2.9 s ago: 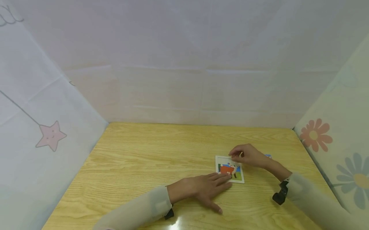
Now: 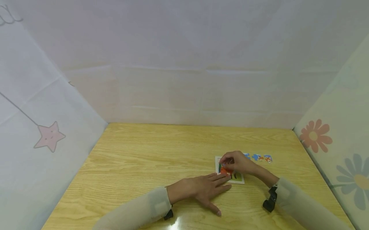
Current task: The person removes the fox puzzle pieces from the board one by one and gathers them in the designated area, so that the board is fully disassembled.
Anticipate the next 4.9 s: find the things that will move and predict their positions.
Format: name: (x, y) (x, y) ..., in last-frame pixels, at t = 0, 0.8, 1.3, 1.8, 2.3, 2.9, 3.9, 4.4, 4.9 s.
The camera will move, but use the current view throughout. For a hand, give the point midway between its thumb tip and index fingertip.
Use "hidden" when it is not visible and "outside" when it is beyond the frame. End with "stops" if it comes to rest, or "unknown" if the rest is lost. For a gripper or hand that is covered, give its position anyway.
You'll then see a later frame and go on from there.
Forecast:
orange puzzle piece with dark green edge: (223, 168) (230, 164) (238, 163) (245, 164) (249, 165) stops
right hand: (217, 165) (224, 161) (233, 161) (239, 162) (243, 162) (244, 163) (244, 163) (237, 161) (228, 163)

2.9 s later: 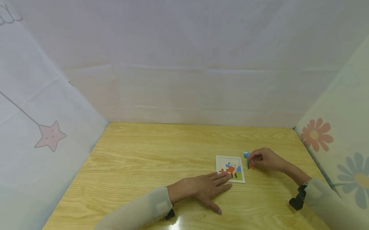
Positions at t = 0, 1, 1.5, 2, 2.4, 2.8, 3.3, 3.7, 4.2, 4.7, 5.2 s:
right hand: (245, 163) (245, 162) (238, 160) (228, 162) (226, 165) (226, 166) (227, 166) (227, 166) (225, 164) (225, 164) (228, 161)

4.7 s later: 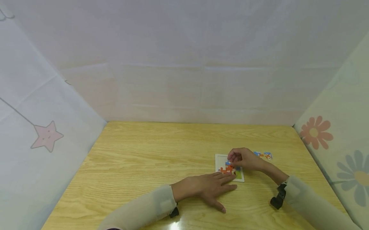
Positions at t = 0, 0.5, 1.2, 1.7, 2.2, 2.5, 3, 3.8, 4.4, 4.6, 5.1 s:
orange and blue fox body puzzle piece: (229, 166) (232, 164) (238, 164) (248, 163) (255, 164) (258, 165) (262, 165) stops
right hand: (225, 163) (227, 160) (234, 159) (243, 159) (250, 159) (254, 159) (257, 160) (257, 162) (253, 159) (250, 159) (242, 160)

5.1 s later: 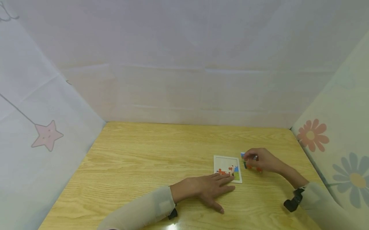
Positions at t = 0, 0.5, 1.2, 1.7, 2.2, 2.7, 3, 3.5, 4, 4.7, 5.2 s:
white and blue fox chest puzzle piece: (234, 169) (234, 169) (234, 169) (234, 169) (234, 169) (234, 168) (234, 168) (235, 167) (236, 164) (246, 162) (252, 163)
right hand: (240, 161) (236, 163) (231, 166) (229, 168) (229, 168) (229, 168) (228, 168) (229, 167) (231, 163) (241, 161) (248, 161)

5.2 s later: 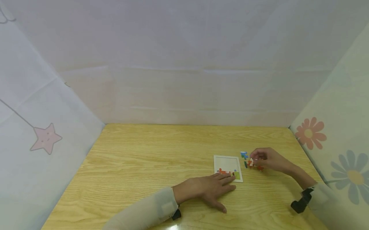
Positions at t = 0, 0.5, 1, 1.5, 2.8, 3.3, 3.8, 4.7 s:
white and blue fox chest puzzle piece: (252, 162) (260, 163) (268, 164) (272, 165) stops
right hand: (247, 160) (254, 161) (261, 161) (265, 163) (259, 161) (247, 159) (237, 160) (220, 164)

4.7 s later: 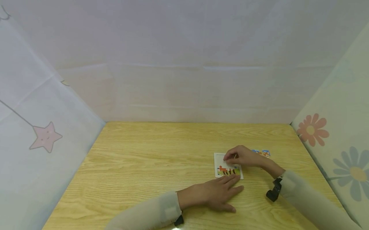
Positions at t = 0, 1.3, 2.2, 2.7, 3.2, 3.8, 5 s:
green and orange corner puzzle piece: (221, 171) (221, 171) (222, 171) (222, 171) (222, 171) (223, 166) (243, 167)
right hand: (221, 162) (216, 166) (216, 167) (216, 168) (216, 167) (218, 162) (238, 162)

